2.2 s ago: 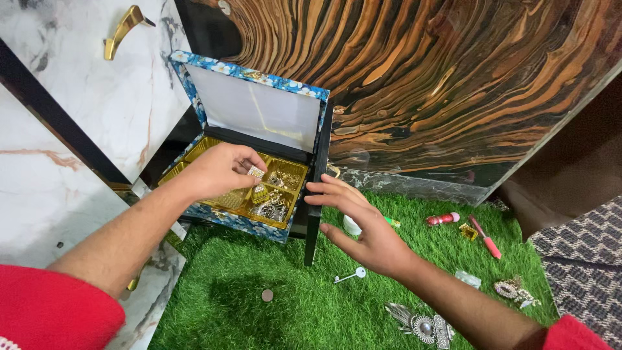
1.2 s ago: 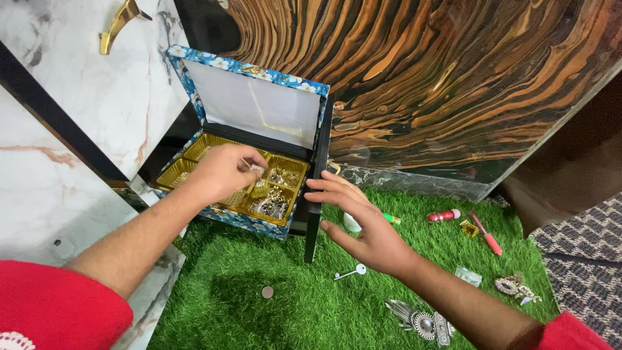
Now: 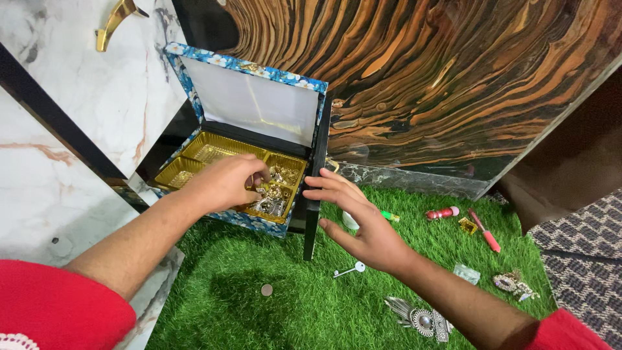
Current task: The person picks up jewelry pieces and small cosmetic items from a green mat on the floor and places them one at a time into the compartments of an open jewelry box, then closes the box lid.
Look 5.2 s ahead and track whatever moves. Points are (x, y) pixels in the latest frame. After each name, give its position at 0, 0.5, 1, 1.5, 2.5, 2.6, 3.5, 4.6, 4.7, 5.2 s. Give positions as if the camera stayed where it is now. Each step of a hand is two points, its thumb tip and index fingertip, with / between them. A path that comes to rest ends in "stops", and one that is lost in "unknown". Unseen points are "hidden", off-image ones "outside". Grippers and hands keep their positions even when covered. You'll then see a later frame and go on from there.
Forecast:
yellow beaded bell earring: (467, 226) (467, 226) (467, 226) (467, 226) (473, 216) (474, 216) (401, 173) (355, 169) (353, 167) (346, 171)
left hand: (258, 199)/(262, 181) (267, 180)/(272, 166) (352, 186)/(359, 175) (372, 206)/(371, 195) (380, 202)/(384, 183) (378, 202)/(380, 185) (384, 200)/(379, 170) (337, 157)/(338, 156) (332, 156)/(335, 155) (325, 160)/(332, 157)
right hand: (319, 224)/(304, 197) (320, 229)/(305, 196) (372, 219)/(365, 186) (441, 243)/(439, 222) (466, 225)/(472, 213) (466, 221)/(472, 209) (409, 180)/(401, 183) (372, 178)/(366, 180) (367, 179)/(363, 177) (356, 195)/(356, 184)

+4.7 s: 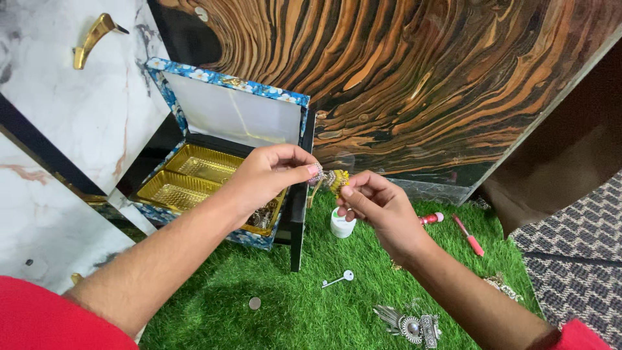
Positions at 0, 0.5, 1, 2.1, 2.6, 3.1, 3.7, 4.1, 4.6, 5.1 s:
yellow beaded bell earring: (333, 180) (326, 184) (255, 197) (255, 207) (249, 214) (252, 212) hidden hidden hidden hidden
left hand: (313, 170)/(316, 168) (306, 174)/(313, 170) (259, 186)/(262, 185) (261, 201)/(253, 191) (257, 216)/(250, 205) (261, 189)/(248, 187) (367, 212)/(359, 207) (375, 213)/(367, 208) (387, 204)/(376, 197) (390, 207)/(377, 202)
right hand: (348, 191)/(344, 189) (337, 207)/(337, 196) (297, 235)/(288, 206) (303, 232)/(287, 208) (304, 232)/(287, 209) (304, 236)/(286, 208) (368, 229)/(364, 202) (433, 235)/(430, 224) (441, 259)/(437, 255) (446, 269)/(446, 258)

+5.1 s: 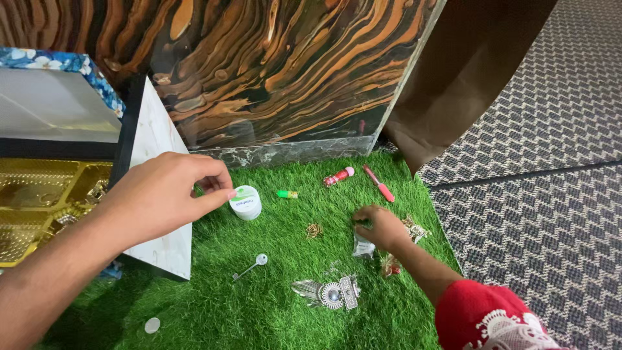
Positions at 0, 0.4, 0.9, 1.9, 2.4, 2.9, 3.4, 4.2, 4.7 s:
small clear plastic pouch: (363, 244) (345, 233) (206, 196) (45, 211) hidden hidden hidden hidden hidden
left hand: (236, 197)/(226, 191) (235, 201)/(224, 192) (214, 198)/(211, 179) (73, 204)/(85, 190) (92, 203)/(98, 190) (98, 206)/(83, 172) (62, 172)/(49, 143) (183, 205)/(180, 201) (183, 205)/(178, 204)
right hand: (354, 229)/(354, 217) (338, 231)/(339, 228) (242, 183)/(233, 178) (202, 210)/(192, 206) (206, 215)/(196, 210) (211, 216)/(201, 213) (240, 208)/(231, 205) (262, 262)/(259, 253) (256, 268)/(256, 260)

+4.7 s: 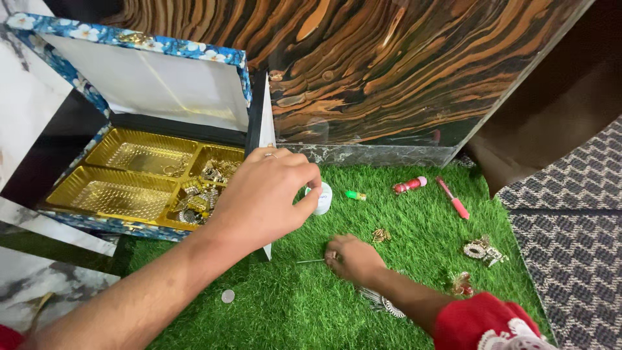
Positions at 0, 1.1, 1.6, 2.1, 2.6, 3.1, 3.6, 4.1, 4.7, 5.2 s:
silver key: (320, 260) (269, 153) (153, 135) (153, 162) (162, 165) (166, 164) stops
large silver tasseled pendant: (387, 304) (387, 304) (387, 304) (387, 304) (387, 304) (387, 304) (387, 304) (391, 296) (380, 249) (363, 216)
left hand: (314, 194)/(308, 192) (256, 172)/(253, 159) (141, 144)/(143, 134) (138, 165)/(146, 157) (145, 160)/(152, 153) (295, 161)/(299, 140) (321, 219)/(320, 208) (322, 220)/(318, 211) (318, 223)/(310, 215) (327, 247)/(326, 191)
right hand: (331, 262)/(330, 254) (319, 203)/(297, 189) (245, 246)/(217, 212) (245, 241)/(218, 210) (245, 238)/(218, 209) (297, 222)/(285, 186) (396, 285)/(401, 275) (394, 309)/(393, 294) (385, 256)/(372, 239) (363, 225)/(355, 206)

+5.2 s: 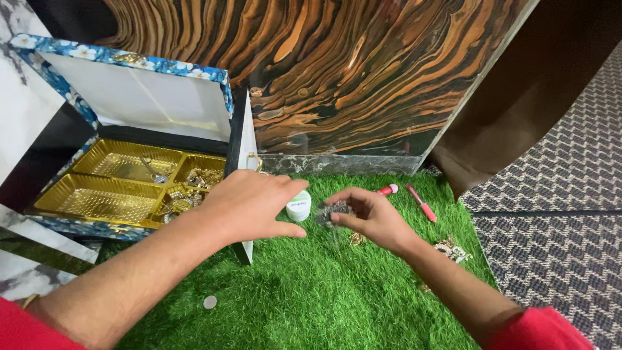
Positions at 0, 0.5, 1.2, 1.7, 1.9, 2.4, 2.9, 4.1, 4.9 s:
large silver tasseled pendant: (333, 213) (298, 197) (302, 190) (272, 125) (234, 120) (172, 101) (100, 121) (122, 200) (120, 205)
left hand: (299, 236)/(299, 189) (300, 209)/(284, 191) (297, 195)/(284, 191) (262, 128)/(276, 125) (224, 117)/(235, 129) (158, 103)/(177, 103) (104, 124)/(109, 122) (71, 198)/(106, 185) (105, 205)/(104, 184)
right hand: (333, 220)/(327, 204) (315, 205)/(304, 178) (308, 211)/(308, 190) (312, 208)/(299, 225) (308, 192)/(301, 202) (198, 116)/(196, 104) (171, 168)/(164, 160) (168, 193)/(164, 187) (168, 198)/(163, 195)

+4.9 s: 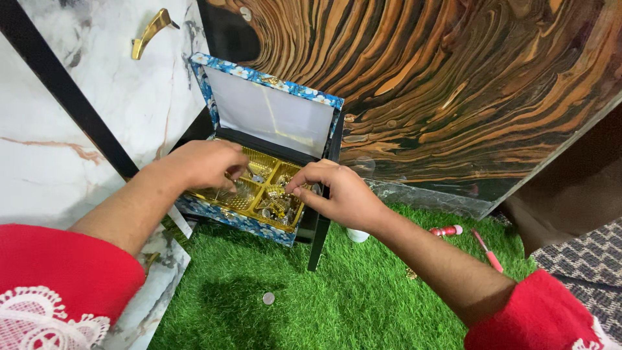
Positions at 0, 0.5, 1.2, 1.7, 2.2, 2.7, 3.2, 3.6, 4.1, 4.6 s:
white pearl and gold earring: (524, 306) (524, 306) (524, 306) (524, 306) (524, 306) (524, 306) (524, 306) (523, 303) (527, 289) (518, 266)
left hand: (231, 191)/(234, 174) (236, 203)/(237, 198) (251, 185)/(250, 179) (355, 159)/(352, 156) (437, 216)/(431, 213) (433, 215)/(424, 212) (439, 223)/(430, 219) (439, 223)/(432, 220) (438, 231)/(429, 227) (433, 237)/(427, 233)
right hand: (297, 195)/(291, 191) (295, 197)/(291, 193) (295, 199)/(291, 196) (377, 197)/(374, 188) (461, 251)/(458, 250) (530, 280)/(525, 275) (524, 313)/(536, 296) (529, 313)/(535, 306) (548, 287)/(530, 281) (530, 248)/(502, 235)

